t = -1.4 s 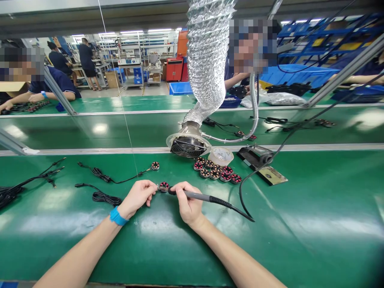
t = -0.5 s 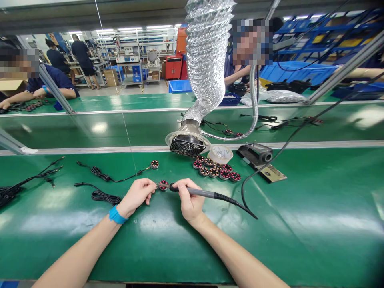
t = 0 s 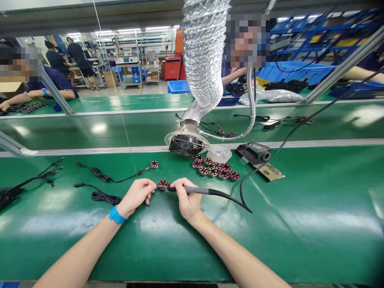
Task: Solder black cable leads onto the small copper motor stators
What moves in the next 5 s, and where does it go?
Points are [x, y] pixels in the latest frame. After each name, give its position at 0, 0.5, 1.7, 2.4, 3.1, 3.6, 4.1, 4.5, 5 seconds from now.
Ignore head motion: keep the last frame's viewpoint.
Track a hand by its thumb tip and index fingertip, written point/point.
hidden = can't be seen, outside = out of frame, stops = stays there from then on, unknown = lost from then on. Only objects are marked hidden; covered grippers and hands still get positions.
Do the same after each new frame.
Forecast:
soldering iron: [190, 190] [193, 189] [174, 186] [165, 189] [167, 189] [170, 188] [171, 185] [188, 191] [189, 197]
right hand: [178, 183]/[172, 189] [181, 182]/[174, 188] [167, 183]/[163, 175] [161, 190]/[153, 177] [164, 191]/[155, 179] [166, 193]/[159, 177] [164, 189]/[161, 174] [177, 181]/[172, 184] [176, 187]/[169, 193]

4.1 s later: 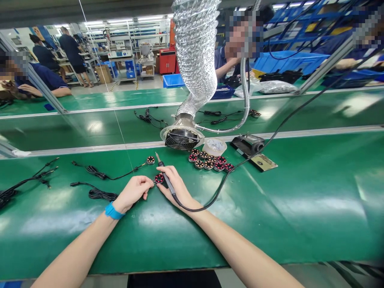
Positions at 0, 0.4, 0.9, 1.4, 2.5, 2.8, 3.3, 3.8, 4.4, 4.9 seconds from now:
soldering iron: [167, 180] [184, 185] [185, 190] [187, 187] [167, 183] [168, 181] [168, 180] [168, 182] [165, 184] [164, 187]
right hand: [161, 184]/[157, 169] [173, 176]/[168, 179] [172, 181]/[166, 188] [176, 178]/[169, 185] [160, 182]/[155, 168] [164, 179]/[156, 168] [160, 181]/[157, 168] [159, 184]/[155, 170] [160, 182]/[152, 172] [160, 184]/[152, 175]

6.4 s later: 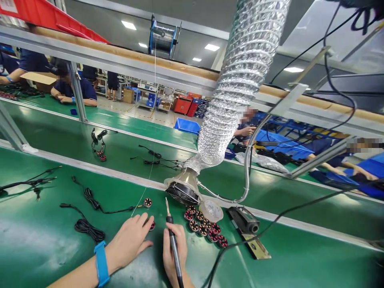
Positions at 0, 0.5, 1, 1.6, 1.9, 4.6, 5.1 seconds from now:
soldering iron: [173, 243] [174, 238] [175, 237] [175, 234] [173, 236] [222, 270] [221, 266]
red-wound motor stator: [152, 226] [151, 209] [150, 196] [156, 175] [159, 166] hidden hidden
copper motor stator: [148, 202] [148, 202] [148, 188] hidden hidden hidden hidden
coiled black cable lead: [89, 230] [91, 226] [103, 230] [104, 195] [125, 190] hidden hidden
bundle of black cables: [12, 187] [12, 187] [12, 187] [12, 187] [12, 187] hidden [48, 231]
left hand: [150, 240]/[154, 220] [151, 219]/[150, 216] [149, 204]/[150, 196] [166, 172]/[165, 162] [136, 185]/[127, 180] unknown
right hand: [169, 231]/[167, 226] [169, 229]/[167, 224] [170, 229]/[168, 223] [172, 230]/[169, 222] [171, 229]/[168, 221] [221, 252]/[216, 240] [211, 252]/[213, 241]

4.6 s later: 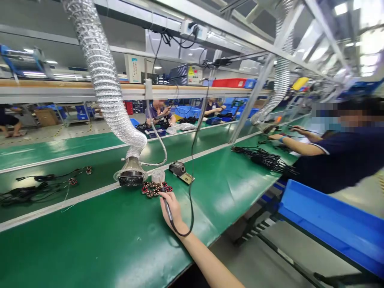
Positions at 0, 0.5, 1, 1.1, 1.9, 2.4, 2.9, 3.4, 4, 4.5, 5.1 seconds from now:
soldering iron: [167, 208] [166, 206] [162, 203] [162, 203] [166, 208] [166, 210] [165, 209] [164, 210] [165, 211] [170, 207] [152, 206]
coiled black cable lead: hidden hidden hidden hidden [9, 286] [9, 278] [22, 280] [20, 279] [27, 269] [17, 270] [35, 272]
right hand: [163, 199]/[159, 194] [158, 203]/[158, 197] [157, 205]/[157, 197] [157, 205]/[157, 197] [159, 204]/[159, 199] [158, 205]/[158, 200] [158, 206]/[158, 201] [157, 206]/[156, 202] [159, 205]/[156, 200] [163, 202]/[159, 196] [153, 205]/[143, 196]

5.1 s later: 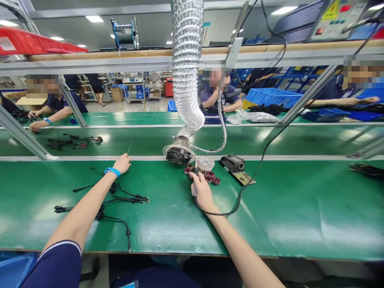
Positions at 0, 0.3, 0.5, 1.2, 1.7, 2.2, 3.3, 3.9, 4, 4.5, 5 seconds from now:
soldering iron: [196, 184] [191, 192] [172, 191] [165, 185] [167, 185] [166, 185] [166, 185] [167, 185] [166, 185] [166, 186] [163, 186]
coiled black cable lead: [112, 188] [100, 184] [102, 185] [108, 183] [112, 182] [113, 182] [114, 182] [113, 181] [113, 182] [109, 182] [108, 183]
left hand: [131, 162]/[131, 162] [136, 170]/[136, 173] [143, 173]/[143, 176] [155, 183]/[153, 188] [159, 184]/[155, 188] [156, 186]/[159, 186] [158, 183]/[158, 187] [157, 181]/[157, 185] [154, 178]/[154, 182] [142, 194]/[142, 198] [146, 179]/[148, 180]
right hand: [196, 183]/[189, 172] [191, 193]/[183, 183] [171, 197]/[164, 184] [158, 189]/[156, 178] [159, 189]/[158, 177] [159, 189]/[159, 176] [159, 189]/[158, 177] [159, 190]/[158, 177] [159, 190]/[158, 177] [160, 190]/[158, 179] [154, 190]/[155, 176]

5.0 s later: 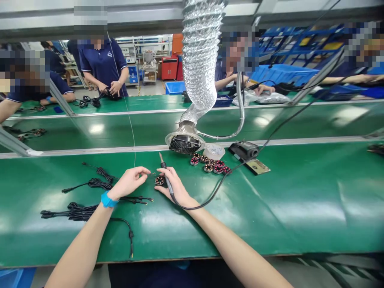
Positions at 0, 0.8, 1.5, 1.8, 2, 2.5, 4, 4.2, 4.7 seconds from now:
soldering iron: [168, 181] [168, 176] [169, 178] [169, 180] [168, 181] [178, 178] [183, 177] stops
left hand: [147, 175]/[150, 175] [152, 178]/[151, 183] [156, 180]/[153, 185] [155, 181]/[154, 186] [156, 181]/[153, 186] [155, 176]/[153, 179] stops
right hand: [157, 186]/[157, 171] [156, 178]/[157, 169] [160, 175]/[157, 166] [159, 178]/[157, 170] [159, 179]/[156, 171] [168, 169]/[164, 163] [174, 169]/[166, 175] stops

